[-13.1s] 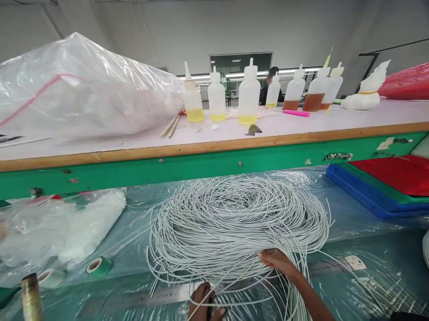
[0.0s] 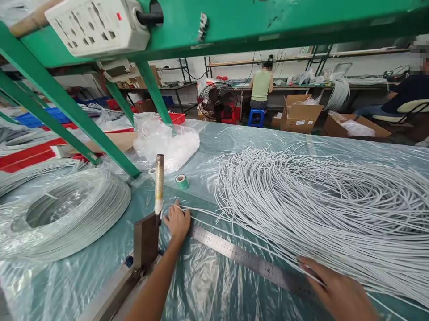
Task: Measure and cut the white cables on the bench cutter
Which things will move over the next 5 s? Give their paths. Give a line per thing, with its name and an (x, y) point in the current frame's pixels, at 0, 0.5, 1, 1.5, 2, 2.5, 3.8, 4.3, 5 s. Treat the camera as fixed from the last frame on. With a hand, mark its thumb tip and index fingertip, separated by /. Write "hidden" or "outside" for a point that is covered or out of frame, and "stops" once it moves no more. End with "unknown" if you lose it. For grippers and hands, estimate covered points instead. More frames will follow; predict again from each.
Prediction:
single white cable: (218, 217) (213, 225) (211, 228) (208, 231) (204, 226) (201, 223) (208, 216) (204, 213) (204, 225)
long white cable strand: (295, 267) (272, 252) (254, 242) (225, 254) (224, 255) (221, 265) hidden (222, 243) (223, 245)
left hand: (186, 209)/(177, 200) (183, 227)/(183, 220) (187, 242)/(196, 239) (190, 246)/(192, 239) (192, 228)/(185, 226) (205, 231)/(190, 221) (207, 210)/(194, 200) (197, 210)/(193, 200) (189, 234)/(169, 231)

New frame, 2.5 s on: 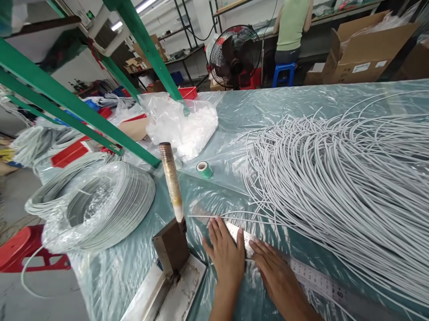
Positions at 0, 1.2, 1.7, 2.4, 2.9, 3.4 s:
single white cable: (231, 218) (238, 209) (232, 207) (235, 223) (232, 223) (230, 222)
long white cable strand: (258, 262) hidden (258, 242) (260, 243) (262, 246) (261, 248)
left hand: (237, 229)/(217, 216) (236, 202)/(218, 190) (224, 203)/(217, 191) (219, 235)/(195, 229) (199, 221)/(196, 219) (203, 217)/(191, 218)

